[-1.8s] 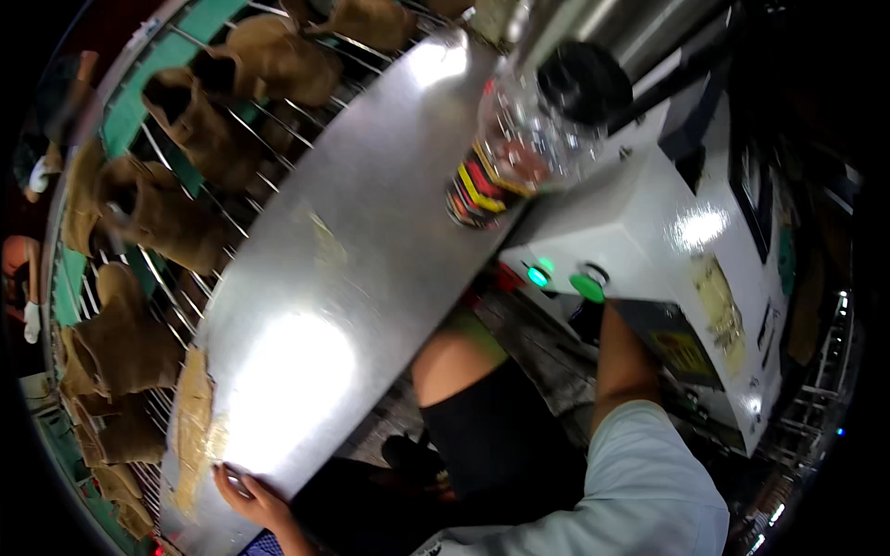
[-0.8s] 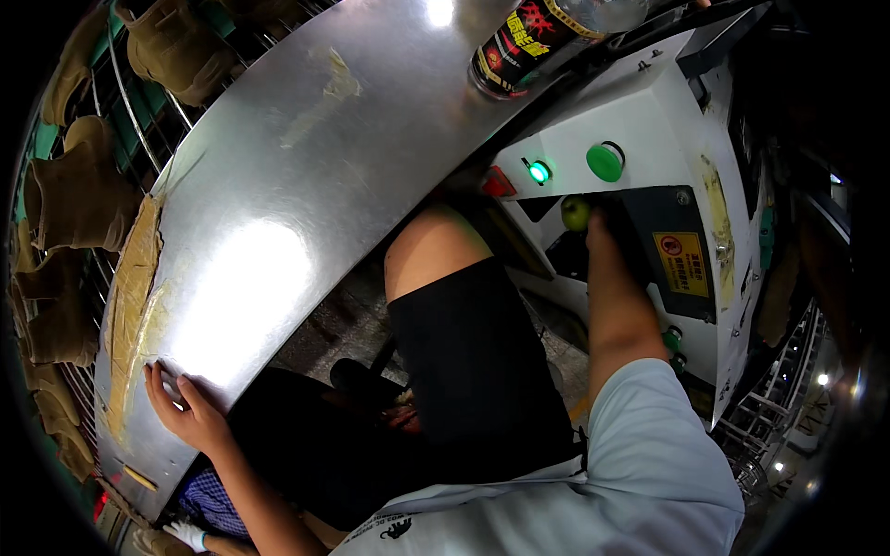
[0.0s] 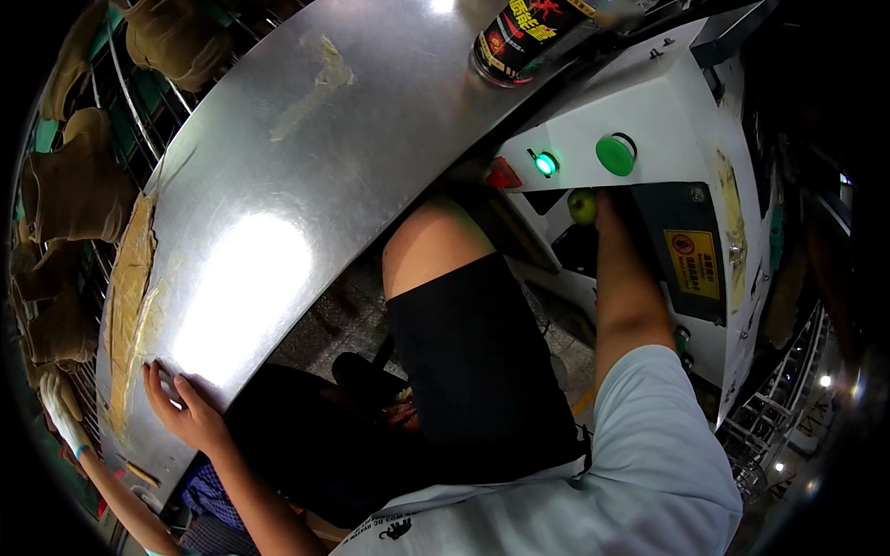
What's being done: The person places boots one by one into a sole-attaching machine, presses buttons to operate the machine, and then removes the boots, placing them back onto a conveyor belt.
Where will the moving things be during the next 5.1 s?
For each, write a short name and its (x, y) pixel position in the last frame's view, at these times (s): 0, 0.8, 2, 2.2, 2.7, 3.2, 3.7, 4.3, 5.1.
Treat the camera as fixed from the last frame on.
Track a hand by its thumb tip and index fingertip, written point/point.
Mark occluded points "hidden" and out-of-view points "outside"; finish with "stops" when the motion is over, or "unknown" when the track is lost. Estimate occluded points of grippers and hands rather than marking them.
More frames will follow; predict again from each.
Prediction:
small dark metal piece: (170, 388) (170, 395) (178, 370) (183, 367) (464, 436) (536, 405) (770, 113) hidden hidden
left hand: (175, 381)/(152, 365) (173, 387)/(151, 371) (193, 371)/(168, 359) (192, 366)/(171, 358) (447, 416)/(479, 383) (526, 372)/(552, 334) (244, 269)/(228, 258) (247, 268)/(228, 264) (228, 281)/(225, 286)
right hand: (614, 181)/(612, 185) (608, 158)/(604, 163) (594, 183)/(586, 180) (563, 213)/(556, 220) (466, 446)/(471, 433) (530, 439)/(543, 406) (753, 136)/(756, 138) (701, 120)/(695, 115) (700, 120)/(692, 115)

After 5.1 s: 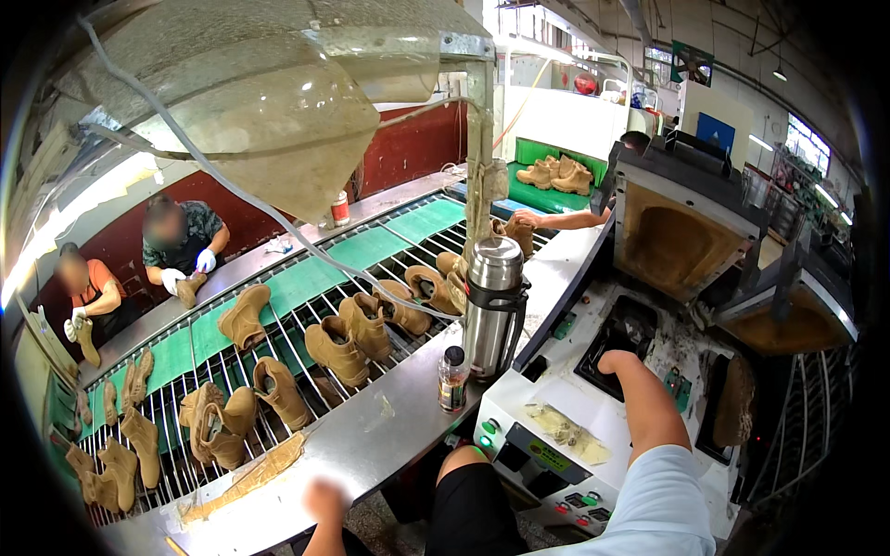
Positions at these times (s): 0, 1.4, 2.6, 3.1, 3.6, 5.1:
tan suede boot: (734, 400) (734, 400) hidden (474, 466) (192, 459) (208, 464)
tan suede boot: (245, 317) (245, 317) (245, 317) (245, 317) (245, 317) (254, 299)
left hand: (328, 483)/(325, 486) (325, 483)/(321, 484) (414, 484)/(400, 475) outside/(460, 516) (198, 479)/(193, 473) (195, 476)/(194, 480)
right hand: (605, 368)/(606, 366) (641, 338)/(650, 339) unknown

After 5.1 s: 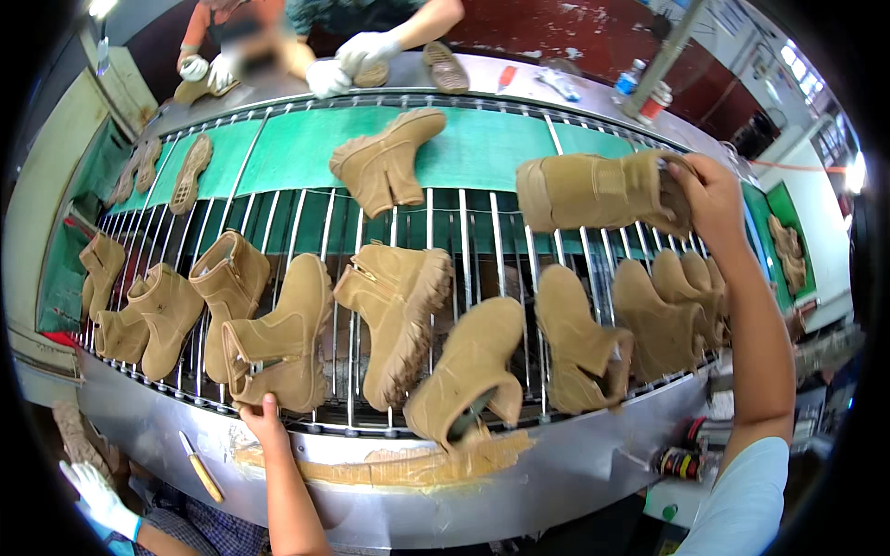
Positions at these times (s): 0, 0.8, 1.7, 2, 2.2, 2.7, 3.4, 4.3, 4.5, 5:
tan suede boot: (282, 341) (310, 386) stops
tan suede boot: (601, 192) outside hidden hidden (757, 512) (750, 504) (759, 510) (749, 516) stops
tan suede boot: (396, 317) (396, 317) (396, 317) (396, 317) (396, 317) (396, 317) (396, 317) (396, 317) (396, 317) (442, 309)
left hand: (263, 393)/(254, 388) outside (584, 509)/(578, 514) (556, 480)/(546, 493) (555, 481)/(544, 493) (555, 481)/(551, 489) (508, 447)/(511, 440) (648, 519)/(650, 500) (645, 521)/(647, 510) (447, 379)/(405, 348)

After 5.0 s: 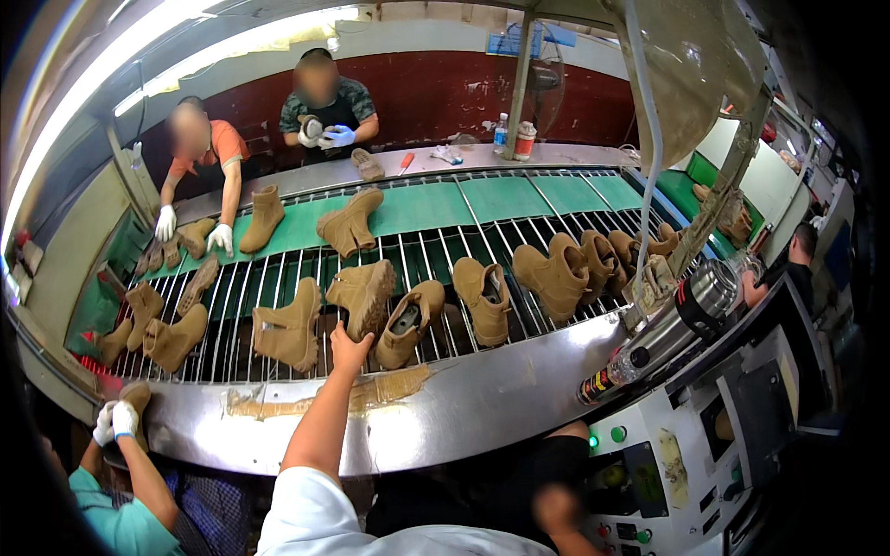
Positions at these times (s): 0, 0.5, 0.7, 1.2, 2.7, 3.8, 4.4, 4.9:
tan suede boot: (362, 296) (341, 302) (378, 369) (537, 526) hidden (757, 517) (757, 517) hidden
left hand: (370, 338)/(343, 322) (319, 311)/(322, 310) (307, 389)/(315, 366) (403, 548)/(425, 555) (548, 459)/(548, 460) outside (482, 403)/(490, 397) (368, 264)/(357, 259)
right hand: (544, 495)/(545, 498) (506, 455)/(505, 443) (478, 450)/(475, 413) outside/(575, 493) unknown

